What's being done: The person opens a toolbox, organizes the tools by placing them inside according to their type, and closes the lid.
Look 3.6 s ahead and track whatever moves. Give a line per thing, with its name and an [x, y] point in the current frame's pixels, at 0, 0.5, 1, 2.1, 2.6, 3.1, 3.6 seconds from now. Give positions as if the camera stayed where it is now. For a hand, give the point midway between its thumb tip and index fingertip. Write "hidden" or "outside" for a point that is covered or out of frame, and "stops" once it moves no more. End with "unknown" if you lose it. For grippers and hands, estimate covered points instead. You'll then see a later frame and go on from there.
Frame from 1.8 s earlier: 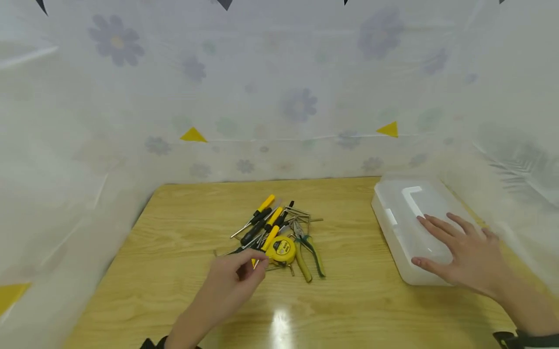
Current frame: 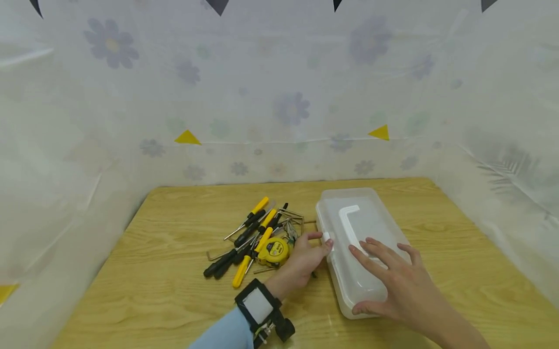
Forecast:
left hand: [331, 238] [331, 238] [330, 235] [322, 258] [321, 266] [324, 266] [334, 258]
right hand: [355, 280] [354, 279] [355, 279] [353, 278] [353, 268] [406, 242] [462, 236]

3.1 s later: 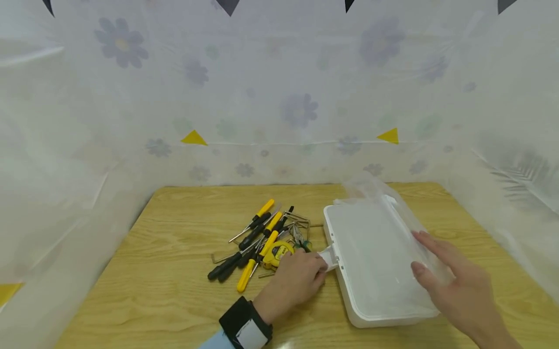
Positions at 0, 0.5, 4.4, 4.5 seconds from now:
white plastic toolbox with clear lid: [378, 260] [382, 260] [388, 230] [388, 230]
left hand: [330, 272] [341, 264] [335, 257] [305, 258]
right hand: [418, 250] [478, 245] [515, 246] [515, 247]

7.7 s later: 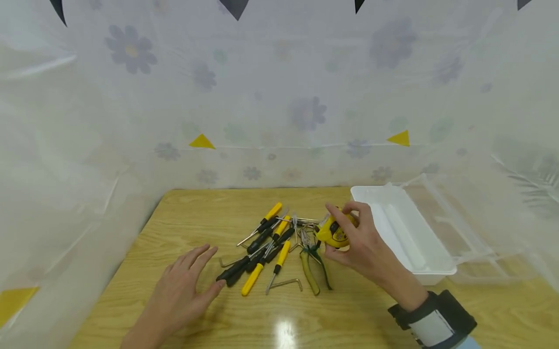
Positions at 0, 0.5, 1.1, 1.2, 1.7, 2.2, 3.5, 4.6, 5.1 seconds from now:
yellow tape measure: [336, 231] [376, 217] [431, 213] [427, 216] [434, 221] [391, 240] [369, 207] stops
left hand: [222, 264] [237, 267] [280, 298] [283, 300] [291, 304] [283, 304] [273, 301] [223, 265] [222, 267]
right hand: [329, 227] [372, 211] [421, 209] [420, 211] [425, 219] [386, 241] [373, 231] [277, 262] [285, 267]

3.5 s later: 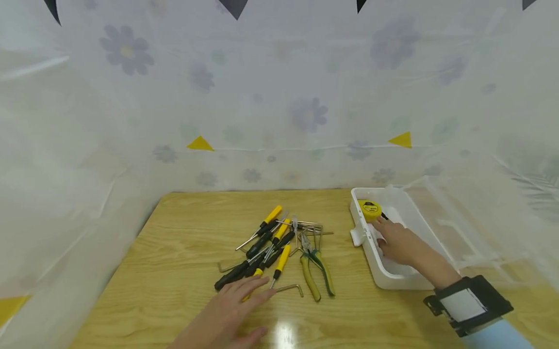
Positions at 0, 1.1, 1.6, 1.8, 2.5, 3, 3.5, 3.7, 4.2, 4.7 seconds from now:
small yellow-handled screwdriver: [281, 264] hidden [277, 276] [282, 276] [317, 257] [390, 224] [428, 222] [424, 223] [406, 213] [406, 216]
left hand: [273, 309] [222, 271] [220, 274] [221, 275] [235, 279] [265, 293] [279, 299] [277, 299] [265, 296] unknown
right hand: [375, 235] [277, 267] [286, 272] [292, 274] [332, 266] [402, 237] [436, 235] [432, 232] [417, 221] unknown

